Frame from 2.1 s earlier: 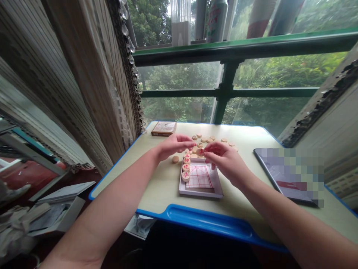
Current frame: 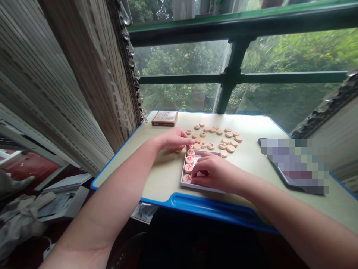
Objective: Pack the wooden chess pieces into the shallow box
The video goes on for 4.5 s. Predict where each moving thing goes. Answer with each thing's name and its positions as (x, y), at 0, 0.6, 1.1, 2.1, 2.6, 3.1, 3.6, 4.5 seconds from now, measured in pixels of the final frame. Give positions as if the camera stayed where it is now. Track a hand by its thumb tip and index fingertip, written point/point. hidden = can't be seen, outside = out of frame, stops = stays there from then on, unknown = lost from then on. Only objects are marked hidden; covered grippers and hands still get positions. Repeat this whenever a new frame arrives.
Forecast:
shallow white box: (202, 172) (202, 172) (206, 173) (204, 182) stops
round wooden chess piece with red character: (187, 179) (185, 189) stops
left hand: (200, 143)/(191, 150) (180, 147)/(186, 142) (187, 143)/(188, 141) (190, 148)/(186, 149) (193, 156)/(190, 157) (198, 141)/(200, 140) (200, 143)/(200, 143) (202, 139)/(200, 140)
right hand: (193, 179)/(196, 182) (207, 142)/(204, 143) (199, 150)/(198, 153) (197, 154)/(195, 156) (206, 147)/(204, 146) (209, 147)/(204, 146) (230, 148)/(231, 146) (230, 150)/(226, 149)

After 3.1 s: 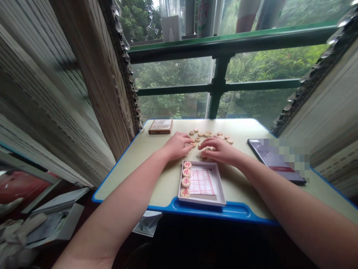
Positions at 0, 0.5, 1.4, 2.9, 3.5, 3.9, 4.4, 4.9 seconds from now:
left hand: (193, 146)/(195, 145) (195, 148)/(196, 148) (197, 144)/(195, 145) (186, 140)/(186, 137) (193, 148)/(193, 146) (193, 145)/(192, 141) (195, 148)/(194, 146) (197, 149)/(197, 147)
right hand: (203, 151)/(199, 150) (223, 150)/(223, 149) (223, 152)/(219, 152) (219, 146)/(215, 144) (219, 146)/(218, 147) (218, 142)/(219, 147) (228, 144)/(227, 143) (219, 150)/(218, 147)

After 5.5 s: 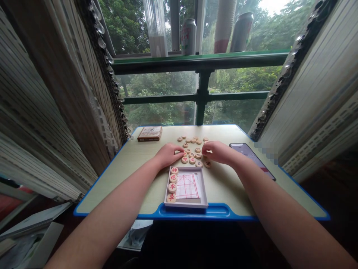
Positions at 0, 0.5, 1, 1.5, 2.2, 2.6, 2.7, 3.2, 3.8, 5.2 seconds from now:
right hand: (208, 152)/(202, 154) (211, 144)/(208, 141) (206, 147)/(202, 147) (205, 151)/(205, 147) (206, 157)/(201, 152) (203, 149)/(201, 145) (206, 150)/(201, 144) (209, 146)/(205, 143) (201, 146)/(198, 145) (202, 146)/(199, 143)

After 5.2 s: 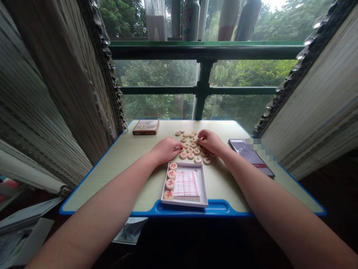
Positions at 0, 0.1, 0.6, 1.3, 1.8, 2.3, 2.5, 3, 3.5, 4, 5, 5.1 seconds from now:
right hand: (201, 141)/(198, 138) (203, 142)/(198, 141) (194, 136)/(191, 138) (201, 138)/(197, 135) (193, 140)/(190, 140) (199, 139)/(193, 138) (199, 142)/(192, 143) (204, 139)/(194, 137) (198, 134)/(193, 133) (196, 139)/(194, 138) (188, 136)/(186, 136) (188, 135)/(187, 135)

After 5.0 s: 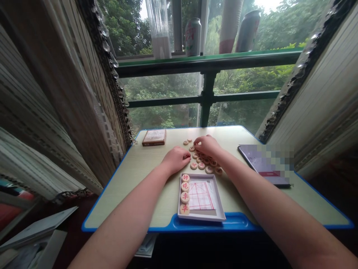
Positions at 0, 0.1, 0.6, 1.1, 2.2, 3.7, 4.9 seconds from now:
round wooden chess piece with red character: (190, 140) (190, 140) (190, 140) (192, 141) (195, 150) (200, 151) (207, 142)
left hand: (191, 158)/(191, 158) (191, 158)/(192, 155) (192, 158)/(190, 157) (191, 157)/(190, 158) (188, 150)/(186, 142) (184, 170)/(183, 172) (183, 159)/(182, 160)
right hand: (196, 145)/(194, 145) (196, 145)/(195, 144) (197, 142)/(192, 142) (190, 141)/(190, 140) (198, 153)/(195, 151) (201, 152)/(199, 152) (209, 143)/(207, 142)

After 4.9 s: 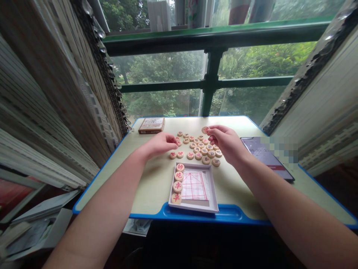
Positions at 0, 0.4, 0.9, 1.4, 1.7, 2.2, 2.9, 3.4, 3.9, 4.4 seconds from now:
shallow white box: (194, 188) (193, 188) (191, 180) (189, 177) stops
round wooden chess piece with red character: (205, 130) (219, 122) (189, 161) (180, 187) (179, 188) (178, 187) (175, 188) stops
left hand: (178, 148)/(178, 148) (183, 163)/(178, 164) (178, 158)/(175, 160) (177, 157)/(174, 159) (176, 157)/(174, 158) (177, 157)/(174, 159) (177, 157)/(173, 159) (180, 152)/(176, 155) (183, 145)/(180, 149) (177, 137)/(174, 141)
right hand: (208, 131)/(206, 130) (220, 124)/(220, 123) (193, 160)/(190, 161) (183, 186)/(182, 185) (184, 187)/(183, 188) (182, 188)/(181, 190) (176, 191)/(178, 190) (208, 134)/(203, 132) (205, 140)/(203, 140) (202, 136)/(201, 132)

